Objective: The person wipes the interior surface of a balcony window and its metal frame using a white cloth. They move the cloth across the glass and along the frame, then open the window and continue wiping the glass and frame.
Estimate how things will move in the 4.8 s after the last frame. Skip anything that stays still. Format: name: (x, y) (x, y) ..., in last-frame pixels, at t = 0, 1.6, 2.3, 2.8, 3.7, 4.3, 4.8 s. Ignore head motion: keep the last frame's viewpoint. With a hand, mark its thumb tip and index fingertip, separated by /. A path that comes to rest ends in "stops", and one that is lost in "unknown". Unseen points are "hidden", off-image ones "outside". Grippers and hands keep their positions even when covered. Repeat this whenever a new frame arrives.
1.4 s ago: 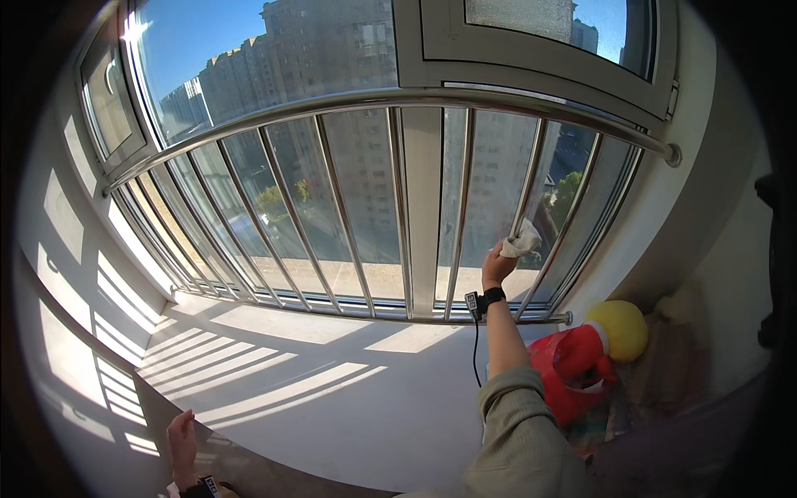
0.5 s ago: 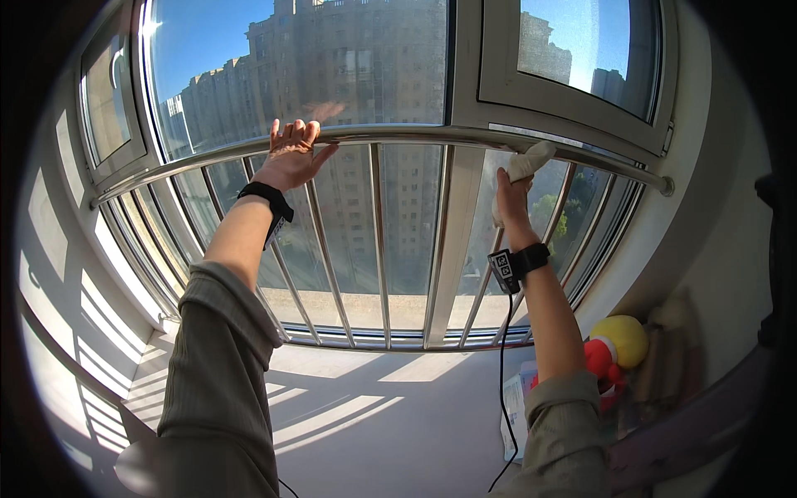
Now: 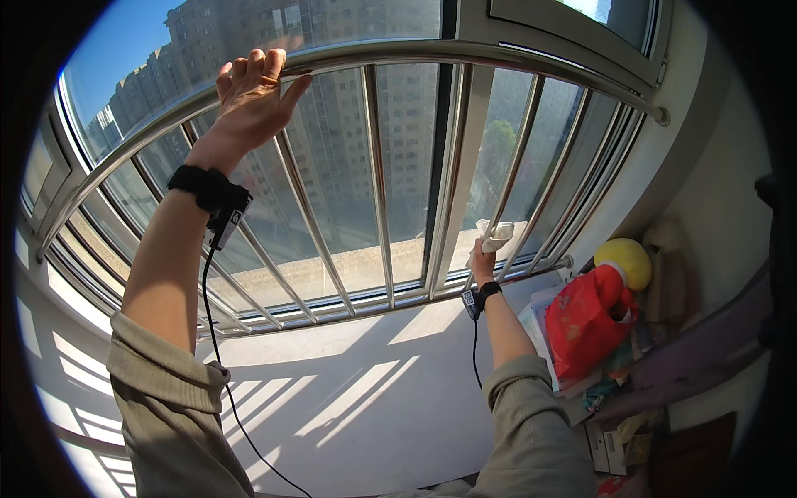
white cloth: (494, 234) (472, 272) (458, 201) (447, 256) (437, 299) (401, 114) (411, 303)
left hand: (301, 79)/(285, 56) (286, 102)/(265, 54) (315, 99)/(286, 50) (315, 103)/(286, 54) (329, 98)/(293, 55) (172, 115)/(166, 112) (164, 116)/(153, 114)
right hand: (476, 239)/(477, 240) (463, 269)/(463, 264) (433, 207)/(435, 208) (428, 268)/(430, 267) (429, 292)/(431, 286) (373, 115)/(383, 110) (391, 297)/(401, 293)

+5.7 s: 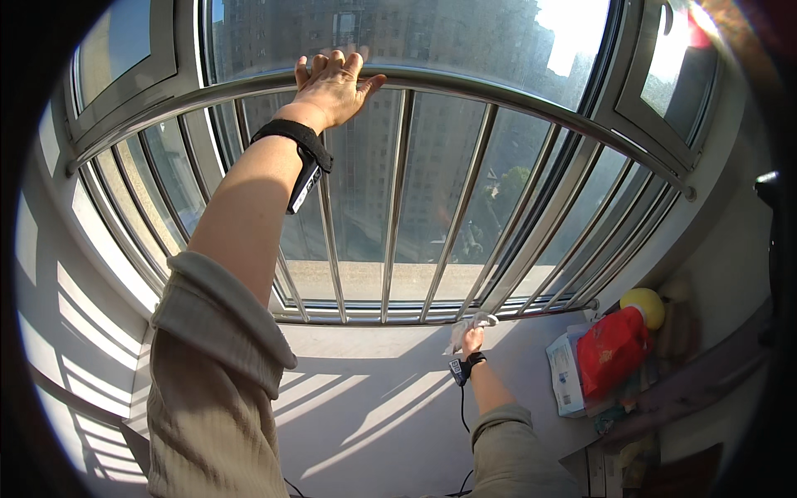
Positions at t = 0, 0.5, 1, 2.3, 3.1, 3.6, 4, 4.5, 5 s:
white cloth: (473, 325) (505, 103) (415, 292) (424, 202) (380, 309) (424, 165) (387, 252) (361, 192) (349, 210)
left hand: (378, 82)/(357, 62) (387, 86)/(360, 67) (357, 91)/(336, 64) (360, 83)/(346, 62) (212, 94)/(212, 83) (221, 102)/(217, 88) (224, 106)/(216, 86) (244, 113)/(230, 86) (254, 114)/(242, 74)
right hand: (470, 314)/(470, 314) (470, 119)/(503, 113) (414, 314)/(411, 296) (411, 230)/(411, 216) (377, 321)/(375, 308) (407, 188)/(410, 177) (382, 271)/(377, 254) (358, 214)/(355, 203) (346, 237)/(335, 218)

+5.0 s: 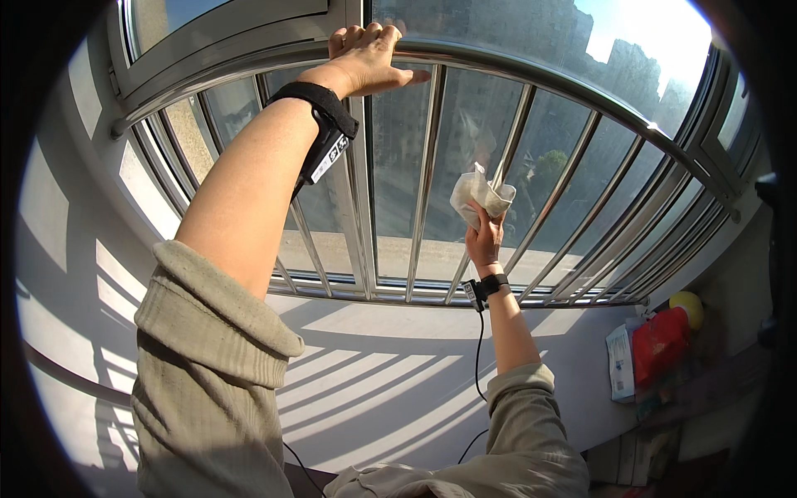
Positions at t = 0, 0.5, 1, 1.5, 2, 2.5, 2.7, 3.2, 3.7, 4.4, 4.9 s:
white cloth: (482, 195) (454, 289) (492, 187) (441, 232) (439, 171) (405, 305) (432, 230) (412, 248) (388, 225) (382, 266) (331, 194)
left hand: (420, 84)/(396, 35) (420, 79)/(387, 35) (425, 88)/(392, 42) (414, 56)/(395, 22) (250, 84)/(231, 59) (232, 86)/(212, 56) (231, 88)/(209, 60) (229, 89)/(207, 61) (255, 91)/(228, 55) (262, 91)/(235, 49) (266, 92)/(240, 50)
right hand: (474, 222)/(469, 203) (454, 293)/(452, 289) (480, 205)/(481, 191) (445, 245)/(446, 238) (424, 191)/(424, 171) (400, 316)/(403, 303) (410, 248)/(415, 236) (404, 266)/(401, 249) (384, 247)/(383, 238) (376, 283)/(372, 270) (325, 223)/(322, 211)

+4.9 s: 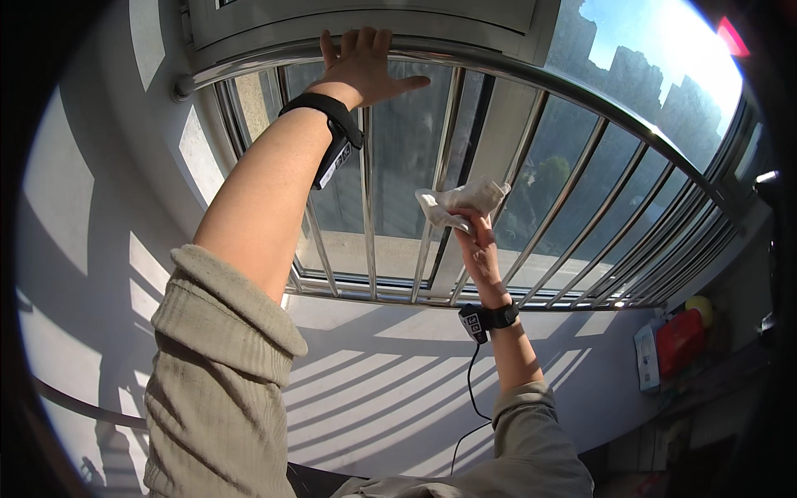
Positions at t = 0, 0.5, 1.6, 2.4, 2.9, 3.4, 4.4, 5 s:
white cloth: (462, 203) (424, 229) (434, 230) (316, 111) (376, 123) (369, 275) (310, 135) (329, 309)
left hand: (421, 86)/(385, 29) (421, 81)/(376, 32) (431, 78)/(388, 30) (331, 113)/(300, 96) (373, 113)/(360, 103) (377, 284)/(366, 274) (301, 161)/(307, 137) (320, 316)/(321, 316)
right hand: (454, 231)/(451, 219) (413, 249)/(413, 232) (442, 230)/(445, 226) (529, 46)/(540, 65) (536, 51)/(546, 83) (544, 54)/(551, 79) (545, 55)/(554, 76) (551, 56)/(561, 81)

